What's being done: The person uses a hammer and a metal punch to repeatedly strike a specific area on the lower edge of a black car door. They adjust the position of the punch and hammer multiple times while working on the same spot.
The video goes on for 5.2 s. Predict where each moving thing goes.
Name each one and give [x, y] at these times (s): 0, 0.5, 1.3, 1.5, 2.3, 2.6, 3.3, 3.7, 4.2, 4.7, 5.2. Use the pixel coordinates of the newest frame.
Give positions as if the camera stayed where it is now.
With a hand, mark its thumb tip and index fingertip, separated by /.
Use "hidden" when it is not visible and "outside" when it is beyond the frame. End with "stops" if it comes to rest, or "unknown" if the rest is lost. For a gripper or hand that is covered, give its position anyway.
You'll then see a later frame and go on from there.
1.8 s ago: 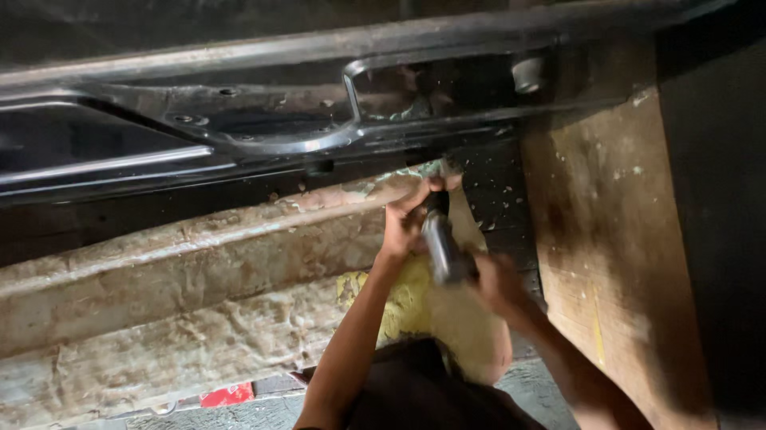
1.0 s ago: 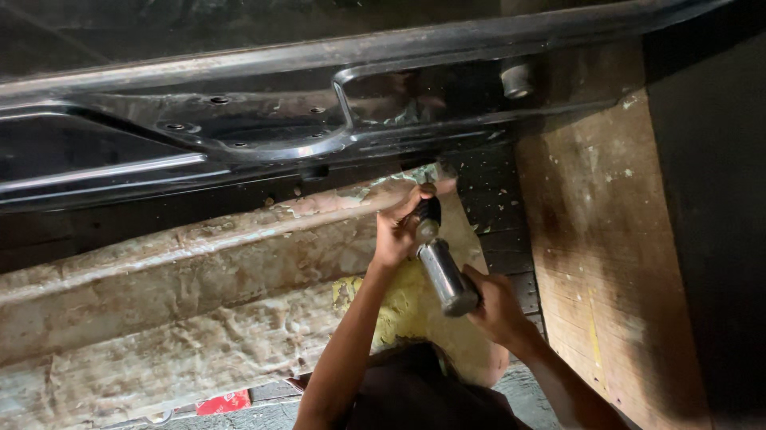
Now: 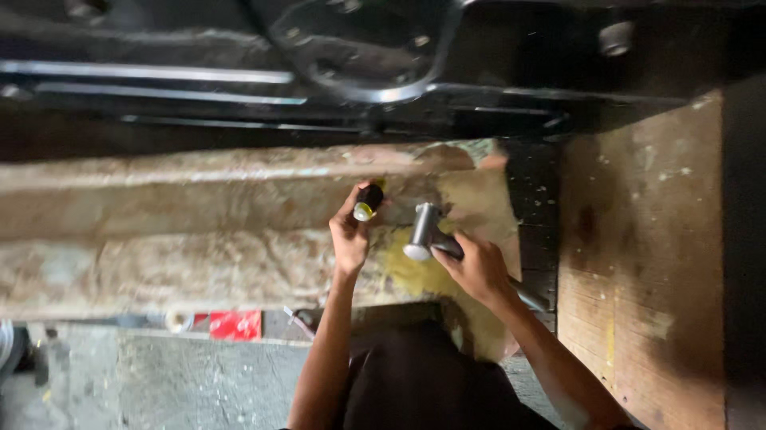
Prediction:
steel hammer: [445, 244] [332, 242] [248, 227] [243, 263] stops
black and yellow screwdriver (punch): [370, 199] [286, 218] [203, 228] [215, 236] [374, 228] [436, 214] [477, 158] [484, 163] [498, 222] [506, 316] [512, 335]
left hand: [370, 211]/[369, 181] [288, 235]/[272, 200] [207, 257]/[186, 216] [218, 261]/[199, 223] [352, 251]/[371, 225] [394, 220]/[409, 199] [425, 184]/[415, 136] [433, 190]/[419, 140] [435, 212]/[434, 180] [456, 330]/[452, 317] [478, 353]/[439, 305]
right hand: [434, 252]/[450, 239] [322, 246]/[342, 233] [249, 222]/[238, 201] [249, 225]/[235, 205] [365, 234]/[379, 207] [427, 224]/[449, 197] [473, 149]/[483, 134] [477, 156]/[481, 150] [479, 227]/[500, 218] [491, 319]/[507, 308] [499, 340]/[511, 323]

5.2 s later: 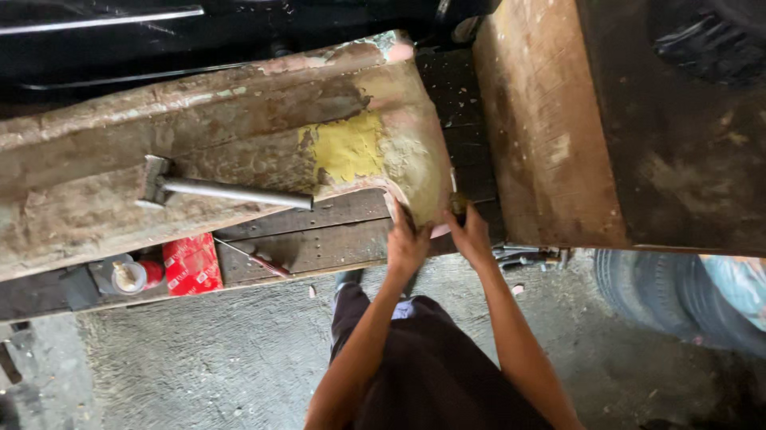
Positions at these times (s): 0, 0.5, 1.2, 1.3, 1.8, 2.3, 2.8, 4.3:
black and yellow screwdriver (punch): [457, 205] [458, 218] [477, 200] [476, 200] [481, 238] [481, 221] [437, 141] [421, 93]
long rusty car body panel with yellow patch: [150, 173] [142, 174] [150, 168] [150, 172] [156, 189] [156, 191] stops
left hand: [431, 227]/[390, 197] [428, 239]/[396, 202] [442, 219]/[402, 201] [441, 220]/[402, 202] [446, 258]/[413, 238] [428, 247]/[408, 243] [383, 166]/[379, 152] [383, 125]/[369, 73]
right hand: [446, 210]/[455, 198] [446, 225]/[456, 206] [457, 196]/[460, 198] [456, 199]/[461, 200] [463, 240]/[463, 235] [466, 230]/[474, 224] [428, 149]/[441, 131] [415, 88]/[419, 80]

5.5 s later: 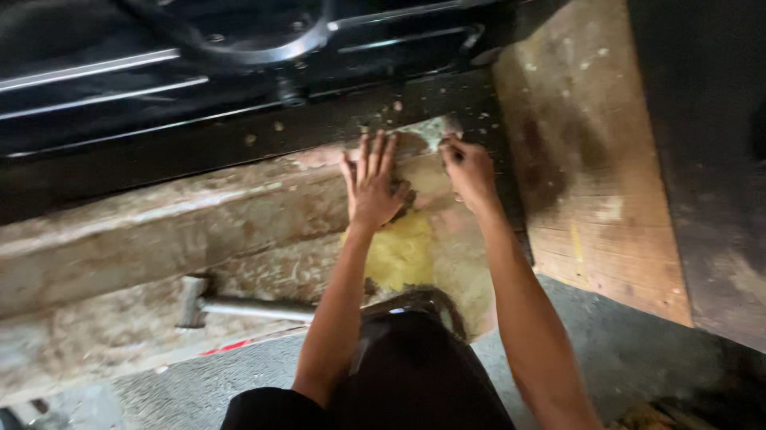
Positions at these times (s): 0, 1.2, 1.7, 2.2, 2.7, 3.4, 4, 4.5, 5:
black and yellow screwdriver (punch): [454, 152] [445, 150] [448, 152] [450, 155] [446, 145] [442, 161] [431, 145] [445, 153] [441, 156]
left hand: [405, 184]/[388, 134] [407, 186]/[394, 136] [409, 189]/[395, 138] [408, 190]/[394, 145] [411, 192]/[397, 144] [410, 189]/[388, 138] [413, 198]/[385, 147] [411, 192]/[384, 139] [409, 191]/[385, 139]
right hand: [444, 148]/[443, 143] [439, 145]/[444, 138] [441, 151]/[445, 141] [443, 152]/[442, 150] [444, 141]/[445, 134] [433, 154]/[437, 142] [428, 145]/[432, 138] [436, 154]/[439, 140] [438, 149]/[433, 152]

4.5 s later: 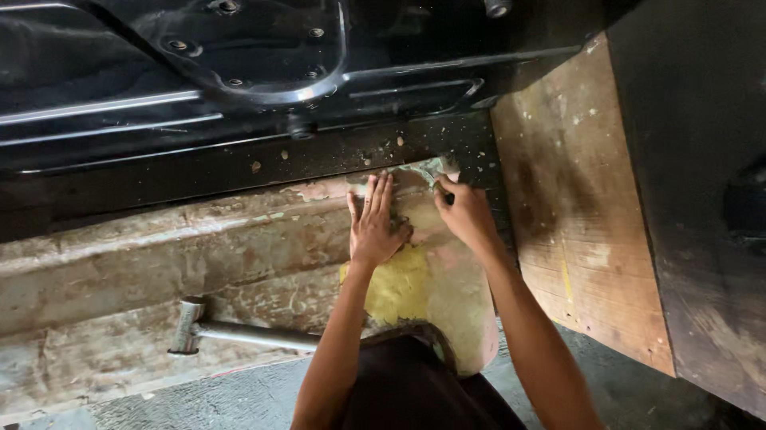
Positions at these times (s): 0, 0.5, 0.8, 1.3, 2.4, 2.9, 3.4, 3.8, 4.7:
steel hammer: [242, 333] [242, 333] [242, 333] [242, 333] [232, 327] [335, 284] [474, 244] [489, 232] [490, 256]
black and yellow screwdriver (punch): [444, 192] [440, 194] [441, 219] [359, 274] [176, 331] [256, 295] [419, 230] [429, 208] [419, 241]
left hand: [410, 227]/[386, 176] [407, 226]/[387, 176] [382, 226]/[395, 212] [330, 301]/[330, 275] [172, 341]/[157, 321] [262, 299]/[252, 282] [404, 231]/[425, 213] [412, 205]/[432, 190] [402, 250]/[419, 223]
right hand: [435, 193]/[439, 179] [437, 188]/[432, 189] [437, 225]/[436, 208] [355, 282]/[349, 272] [234, 319]/[237, 295] [340, 281]/[350, 271] [466, 241]/[465, 247] [483, 238]/[478, 232] [459, 262]/[488, 232]

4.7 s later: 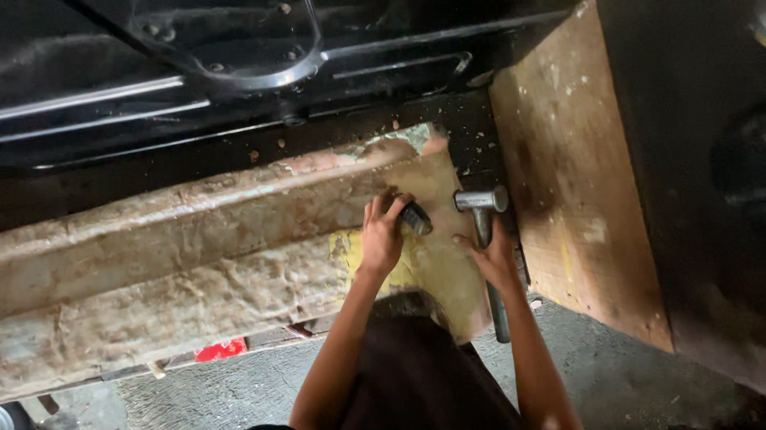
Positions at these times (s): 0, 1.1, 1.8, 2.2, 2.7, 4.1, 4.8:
steel hammer: [483, 229] [494, 284] [490, 256] [485, 232] [479, 219] [468, 252] [432, 270]
black and yellow screwdriver (punch): [412, 216] [435, 259] [442, 239] [450, 213] [450, 202] [416, 208] [403, 214]
left hand: [395, 226]/[410, 197] [407, 267]/[423, 242] [415, 248]/[430, 221] [429, 215]/[447, 189] [433, 210]/[453, 184] [398, 221]/[430, 196] [401, 228]/[416, 202]
right hand: [455, 239]/[485, 207] [458, 284]/[490, 253] [475, 247]/[484, 239] [455, 230]/[477, 216] [453, 218]/[483, 204] [458, 264]/[473, 246] [430, 283]/[421, 259]

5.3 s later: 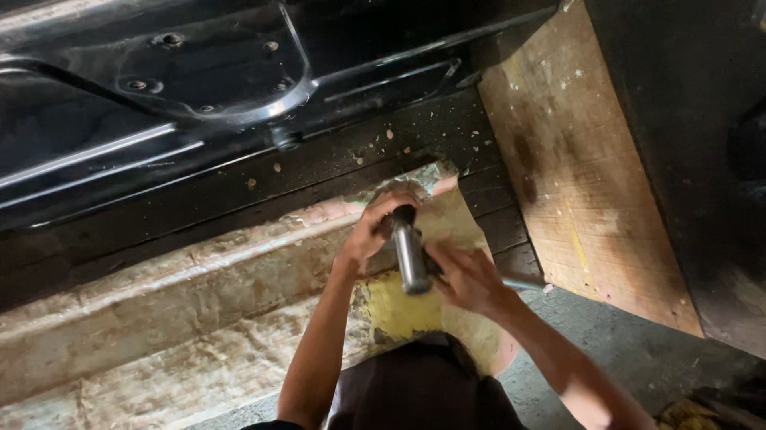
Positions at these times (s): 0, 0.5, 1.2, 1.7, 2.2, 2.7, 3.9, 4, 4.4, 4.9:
steel hammer: [431, 263] [429, 270] [432, 293] [427, 301] [440, 285] [436, 302] [437, 266] [439, 283] [439, 278] [450, 272]
right hand: [427, 276]/[423, 250] [426, 285]/[424, 254] [426, 309]/[426, 281] [421, 309]/[417, 284] [446, 302]/[438, 261] [436, 318]/[430, 285] [437, 284]/[433, 245] [436, 300]/[434, 256] [431, 296]/[435, 254] [448, 281]/[450, 240]

